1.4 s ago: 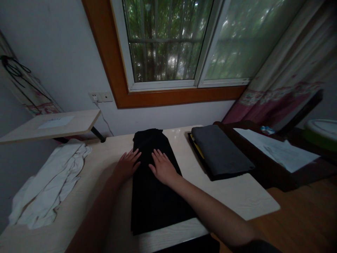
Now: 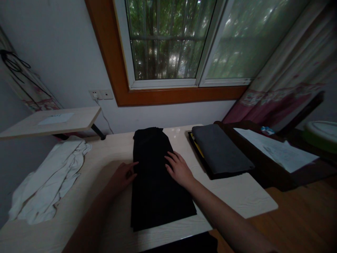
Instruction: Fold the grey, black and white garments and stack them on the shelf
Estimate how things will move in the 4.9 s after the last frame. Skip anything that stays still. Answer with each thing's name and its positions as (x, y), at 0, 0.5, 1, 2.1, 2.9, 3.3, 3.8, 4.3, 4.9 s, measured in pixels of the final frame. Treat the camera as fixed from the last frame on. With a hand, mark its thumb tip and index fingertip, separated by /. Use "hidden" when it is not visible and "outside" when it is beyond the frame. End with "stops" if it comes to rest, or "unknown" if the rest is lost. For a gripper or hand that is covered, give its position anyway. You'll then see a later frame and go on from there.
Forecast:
black garment: (156, 182) (156, 182) (156, 182) (156, 182) (156, 184) (154, 188) (154, 188) (157, 194) (157, 191)
left hand: (135, 174)/(138, 163) (136, 184)/(139, 171) (135, 184)/(139, 174) (134, 192)/(139, 182) (135, 185)/(136, 185) (138, 190)/(136, 196) (134, 180)/(136, 181) (142, 202)/(144, 206) (132, 151)/(131, 148)
right hand: (167, 165)/(165, 157) (167, 165)/(165, 157) (168, 165)/(165, 157) (168, 165)/(165, 157) (166, 171)/(167, 170) (167, 191)/(172, 192) (162, 169)/(162, 169) (167, 195)/(174, 198) (160, 161)/(157, 162)

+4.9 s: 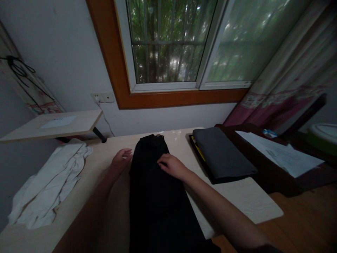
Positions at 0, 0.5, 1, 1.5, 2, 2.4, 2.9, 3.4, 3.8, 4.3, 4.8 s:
left hand: (132, 155)/(132, 151) (138, 154)/(136, 145) (136, 153)/(134, 145) (138, 155)/(137, 146) (138, 156)/(138, 147) (138, 156)/(140, 149) (138, 156)/(141, 150) (139, 157)/(141, 151) (139, 157)/(141, 152) (139, 157)/(140, 150) (142, 154)/(140, 148)
right hand: (161, 165)/(157, 165) (156, 149)/(154, 139) (157, 146)/(157, 139) (165, 139)/(164, 136) (170, 135)/(167, 135) (168, 138)/(165, 135) (163, 134)/(163, 134) (162, 131)/(164, 133) (163, 135)/(164, 134) (168, 132)/(167, 130) (170, 151)/(167, 150)

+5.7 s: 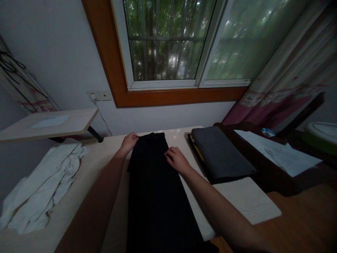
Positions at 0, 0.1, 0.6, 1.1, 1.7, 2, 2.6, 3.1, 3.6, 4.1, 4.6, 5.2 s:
black garment: (156, 193) (157, 193) (156, 193) (156, 194) (157, 196) (157, 196) (155, 196) (152, 205) (151, 203) (151, 201) stops
left hand: (138, 139)/(139, 139) (135, 139)/(136, 139) (138, 141)/(133, 136) (135, 148)/(127, 141) (137, 169)/(134, 154) (136, 167)/(135, 152) (133, 165)/(134, 152) (120, 187)/(122, 170) (132, 163)/(121, 149) (133, 166)/(125, 150) stops
right hand: (167, 156)/(164, 156) (167, 156)/(164, 156) (168, 157)/(164, 155) (168, 157)/(165, 155) (169, 166)/(166, 158) (169, 163)/(165, 156) (166, 164)/(163, 156) (167, 186)/(163, 175) (160, 163)/(160, 163) (146, 147)/(140, 140) (145, 145)/(143, 145) (152, 144)/(153, 143)

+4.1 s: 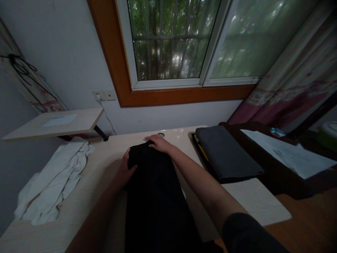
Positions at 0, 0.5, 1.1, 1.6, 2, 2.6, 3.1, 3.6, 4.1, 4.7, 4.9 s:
left hand: (138, 164)/(129, 148) (138, 165)/(130, 149) (136, 164)/(132, 149) (140, 167)/(131, 150) (136, 178)/(125, 157) (132, 159)/(126, 151) (135, 150)/(129, 141) (151, 160)/(154, 152) (150, 158)/(152, 149) (146, 153)/(147, 145) (146, 152)/(148, 145)
right hand: (149, 146)/(144, 139) (149, 144)/(147, 144) (156, 143)/(157, 142) (158, 140)/(157, 135) (159, 144)/(158, 136) (162, 144)/(161, 135) (163, 158)/(160, 150) (164, 157)/(164, 148) (167, 155)/(168, 148) (163, 160)/(160, 151) (158, 165)/(153, 155)

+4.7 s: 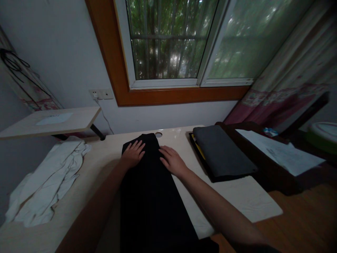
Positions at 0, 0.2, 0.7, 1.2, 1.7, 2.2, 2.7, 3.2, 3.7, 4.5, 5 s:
black garment: (151, 195) (151, 194) (151, 193) (151, 193) (148, 193) (149, 189) stops
left hand: (144, 153)/(145, 144) (144, 151)/(146, 144) (143, 149)/(145, 142) (147, 167)/(148, 157) (145, 168)/(148, 157) (145, 157)/(147, 147) (135, 152)/(138, 147) (133, 160)/(135, 151) (133, 154)/(135, 145) (131, 173)/(134, 162) (128, 171)/(132, 161)
right hand: (161, 158)/(158, 150) (155, 164)/(151, 154) (158, 146)/(157, 139) (160, 147)/(160, 139) (161, 156)/(160, 146) (163, 167)/(159, 156) (163, 162)/(160, 152) (163, 156)/(161, 147) (162, 149)/(160, 142) (165, 164)/(162, 155) (166, 166)/(162, 156)

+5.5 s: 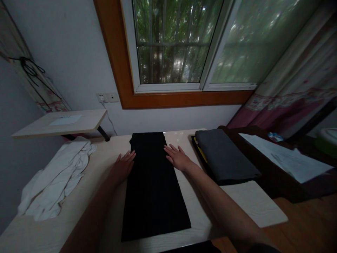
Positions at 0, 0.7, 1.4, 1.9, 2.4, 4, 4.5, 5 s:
black garment: (153, 185) (152, 185) (152, 185) (152, 185) (152, 185) (150, 169) (152, 179) (151, 179)
left hand: (132, 162)/(137, 155) (132, 163)/(137, 155) (132, 164)/(136, 156) (125, 173)/(135, 168) (126, 186)/(137, 179) (133, 174)/(128, 162) unknown
right hand: (167, 157)/(163, 149) (146, 170)/(147, 157) (172, 165)/(169, 156) (177, 173)/(170, 166) (176, 186)/(169, 184) (169, 167)/(167, 157) (175, 188)/(166, 167) (168, 167)/(164, 166)

